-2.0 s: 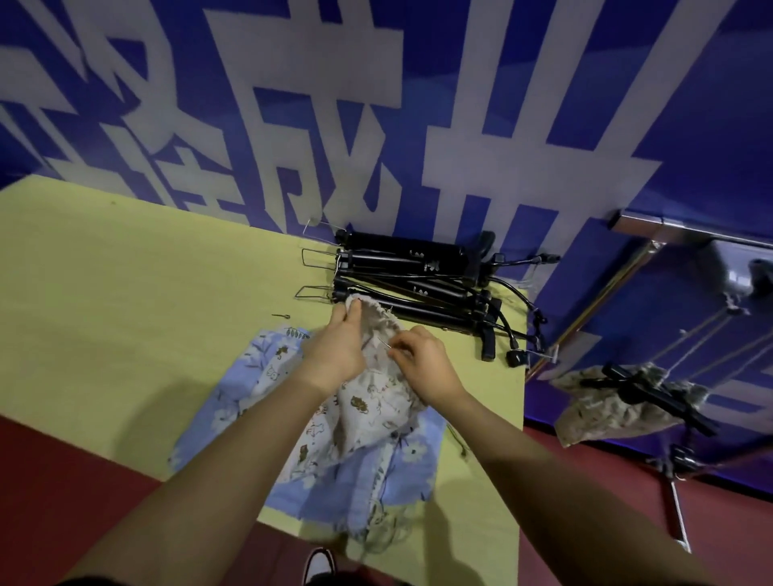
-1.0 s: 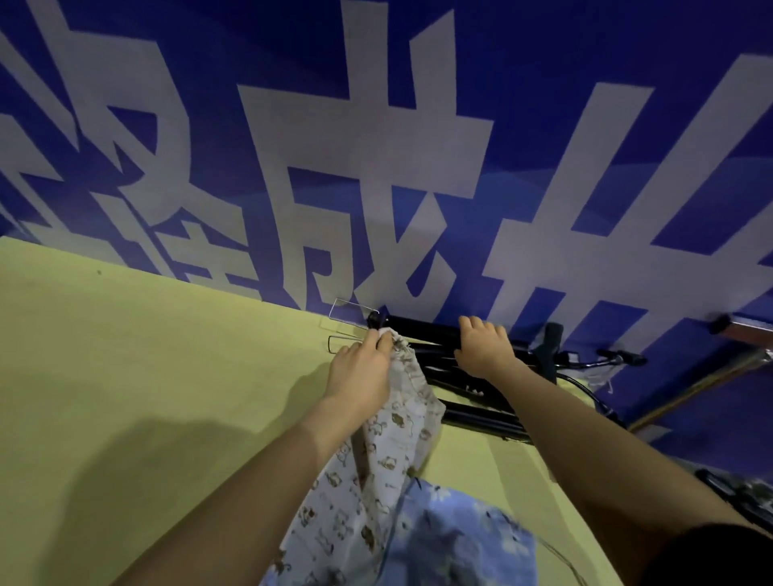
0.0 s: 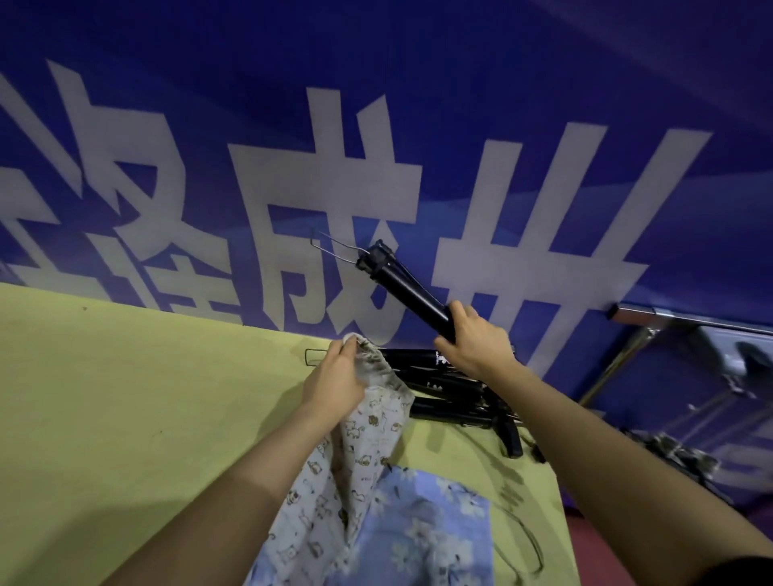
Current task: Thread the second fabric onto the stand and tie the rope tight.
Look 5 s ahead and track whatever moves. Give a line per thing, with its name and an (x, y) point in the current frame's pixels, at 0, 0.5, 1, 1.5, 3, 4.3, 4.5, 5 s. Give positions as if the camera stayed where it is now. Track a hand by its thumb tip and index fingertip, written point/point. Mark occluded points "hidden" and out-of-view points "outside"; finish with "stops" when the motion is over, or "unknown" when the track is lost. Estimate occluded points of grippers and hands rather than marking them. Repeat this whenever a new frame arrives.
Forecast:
cream cartoon-print drawstring bag: (350, 447) (348, 466) (343, 483) (352, 464) (367, 455) (362, 464) (362, 462) (365, 429)
black hand pump: (444, 321) (472, 364) (470, 375) (454, 324) (373, 334) (371, 362) (369, 361) (378, 308)
left hand: (352, 380)/(351, 329) (371, 386)/(343, 330) (372, 396)/(356, 330) (427, 369)/(412, 333) (383, 355)/(364, 342) (382, 317)/(363, 288) (383, 320)/(369, 300) (379, 299)/(377, 289)
right hand: (437, 334)/(449, 313) (463, 389)/(472, 360) (477, 382)/(457, 351) (449, 341)/(434, 337) (451, 379)/(439, 383) (411, 310)/(412, 302) (418, 336)/(416, 300) (430, 203)/(428, 233)

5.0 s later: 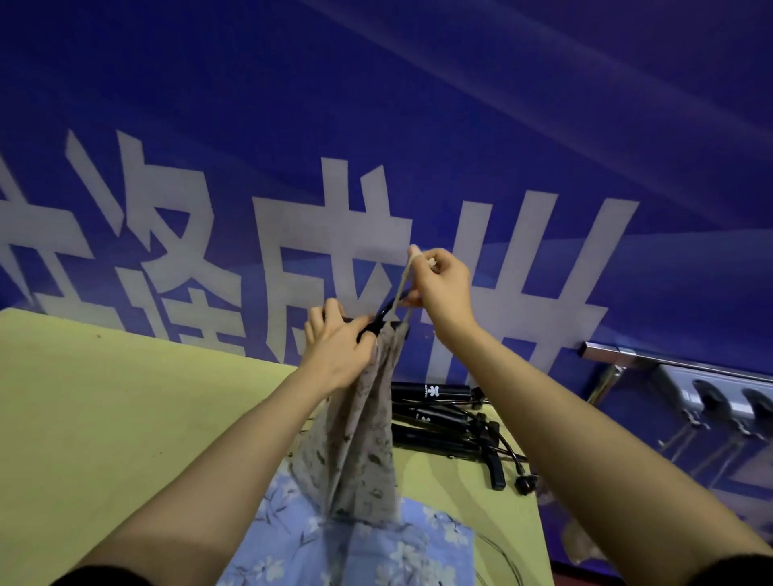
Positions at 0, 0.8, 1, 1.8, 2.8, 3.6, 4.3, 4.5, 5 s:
cream cartoon-print drawstring bag: (354, 435) (360, 449) (359, 451) (355, 452) outside outside outside outside outside
black hand pump: (370, 332) (396, 337) (393, 336) (371, 327) (747, 522) (715, 543) outside outside outside
left hand: (371, 325)/(370, 318) (396, 336)/(359, 329) (392, 338)/(353, 336) (381, 319)/(331, 340) outside outside outside outside outside
right hand: (413, 247)/(411, 270) (423, 190)/(434, 229) (428, 197)/(446, 232) (429, 223)/(412, 221) outside outside outside outside outside

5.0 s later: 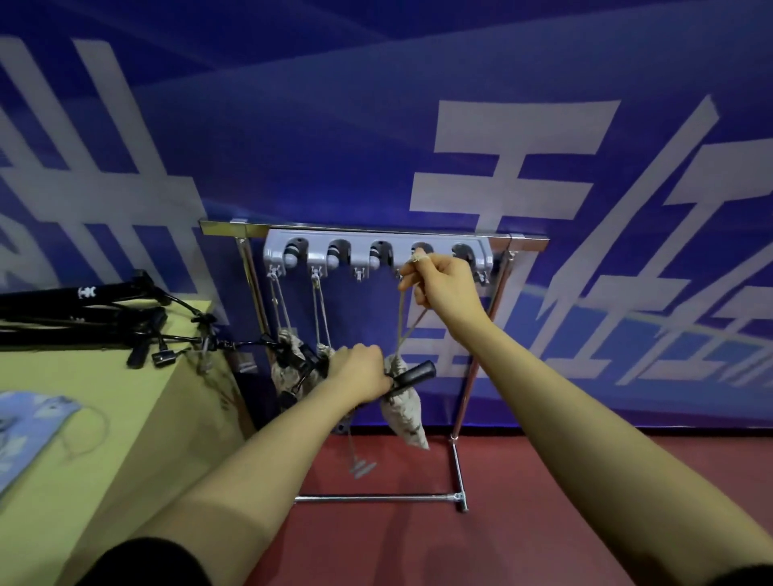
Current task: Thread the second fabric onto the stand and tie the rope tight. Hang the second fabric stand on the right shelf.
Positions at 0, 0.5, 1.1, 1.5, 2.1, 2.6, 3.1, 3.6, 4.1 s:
cream cartoon-print drawstring bag: (403, 411) (381, 424) (422, 451) (384, 401) (356, 392) (369, 394) stops
black hand pump: (401, 381) (426, 384) (396, 395) (379, 378) (362, 368) stops
blue floral drawstring bag: (22, 435) (22, 435) (22, 435) (22, 435) (22, 435) (22, 435) (22, 435) outside outside
left hand: (389, 372)/(373, 366) (415, 396)/(411, 386) (379, 313)/(388, 323) (350, 276)/(349, 286) (344, 281)/(345, 285) (279, 293)/(287, 292) (82, 376)/(91, 369) outside outside
right hand: (420, 250)/(402, 275) (419, 251)/(400, 282) (402, 286)/(413, 313) (370, 275)/(369, 289) (365, 283)/(363, 296) (328, 307)/(323, 309) (162, 361)/(156, 365) (8, 411)/(4, 406) outside

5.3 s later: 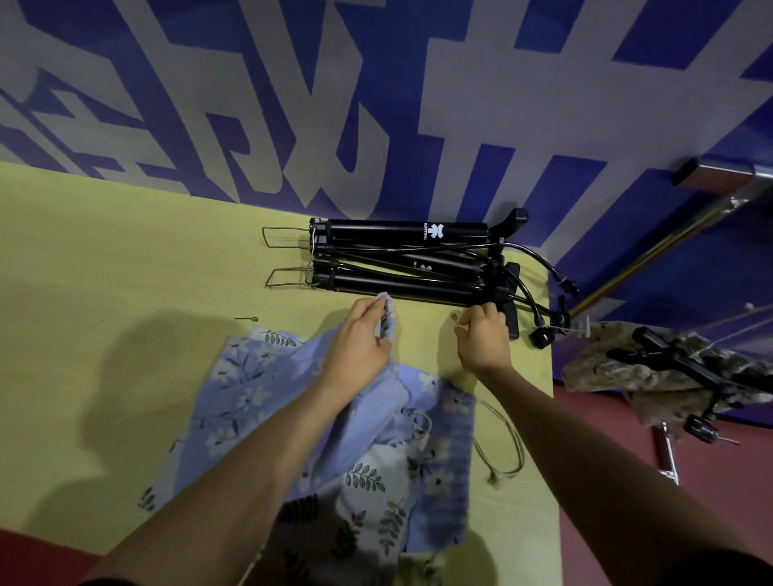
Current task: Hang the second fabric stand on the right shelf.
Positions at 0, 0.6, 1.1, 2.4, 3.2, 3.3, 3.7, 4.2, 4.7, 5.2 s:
blue floral drawstring bag: (320, 405) (318, 418) (302, 415) (313, 351) (287, 375) (285, 379) (268, 402) (274, 409) (262, 414) (273, 404)
black hand pump: (407, 231) (407, 231) (407, 231) (410, 227) (410, 228) (409, 245) (401, 316) (403, 239) (304, 167) (268, 189)
small metal inflation needle: (457, 319) (395, 324) (339, 346) hidden hidden hidden hidden hidden hidden hidden
left hand: (381, 336)/(381, 291) (331, 359)/(357, 288) (283, 348)/(286, 269) (308, 257)/(318, 215) (296, 298)/(282, 224) (292, 300)/(275, 222) (283, 308)/(256, 217) (358, 299)/(344, 256) (297, 284)/(272, 253) (280, 280)/(250, 258)
right hand: (462, 326)/(468, 320) (411, 325)/(403, 333) (348, 339)/(346, 336) (404, 238)/(407, 207) (402, 253)/(417, 220) (400, 268)/(412, 238) (398, 335)/(387, 292) (391, 264)/(371, 246) (325, 328)/(301, 289) (344, 340)/(366, 336)

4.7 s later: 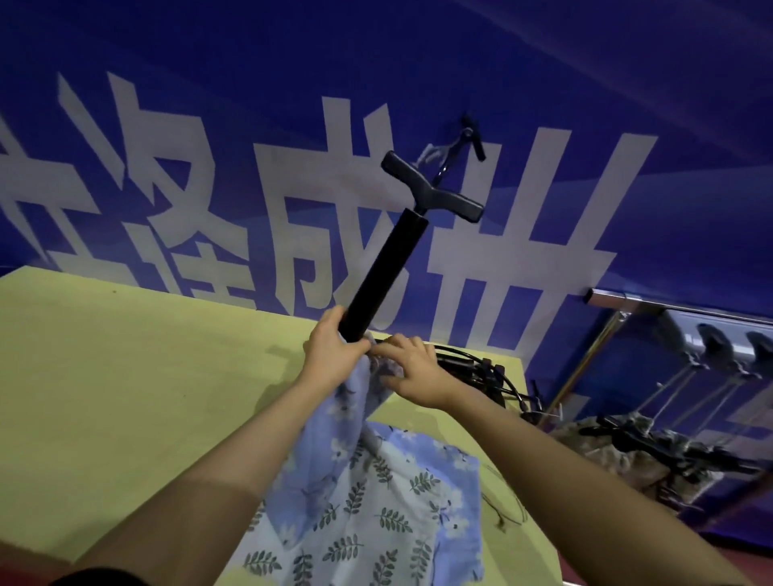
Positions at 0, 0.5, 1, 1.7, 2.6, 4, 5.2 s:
blue floral drawstring bag: (329, 441) (336, 434) (337, 441) (338, 433) (347, 446) (368, 389) (383, 407)
black hand pump: (380, 280) (362, 290) (360, 291) (348, 293) (374, 308) (369, 297) (410, 290)
left hand: (369, 341)/(358, 322) (360, 338)/(347, 325) (362, 343)/(351, 325) (351, 342)/(339, 319) (377, 337)/(356, 325) (371, 297)/(371, 284) (413, 287)/(398, 274)
right hand: (380, 372)/(365, 350) (391, 382)/(406, 377) (407, 372)/(395, 352) (404, 377)/(411, 384) (367, 293)/(375, 301) (407, 183)/(417, 221) (434, 166)/(455, 206)

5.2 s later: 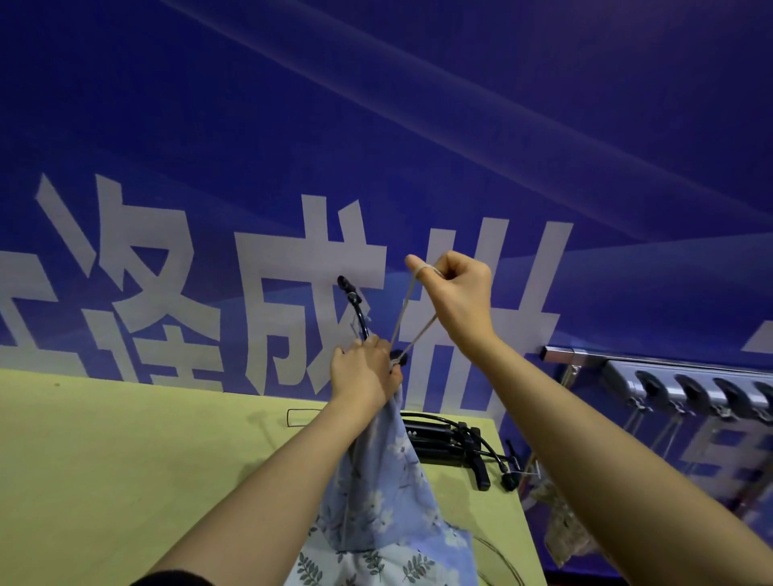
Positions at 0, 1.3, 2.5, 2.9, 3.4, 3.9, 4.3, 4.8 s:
blue floral drawstring bag: (380, 477) (384, 466) outside outside (721, 500) (725, 531) stops
black hand pump: (393, 359) (388, 388) outside outside (747, 488) (736, 497) stops
left hand: (395, 356)/(380, 345) (410, 291)/(390, 296) outside outside (747, 411)/(737, 413) outside/(759, 421) (772, 478)/(761, 477) (567, 518)/(564, 516)
right hand: (412, 254)/(432, 285) (460, 252)/(447, 249) outside outside outside outside outside (605, 499)/(600, 508)

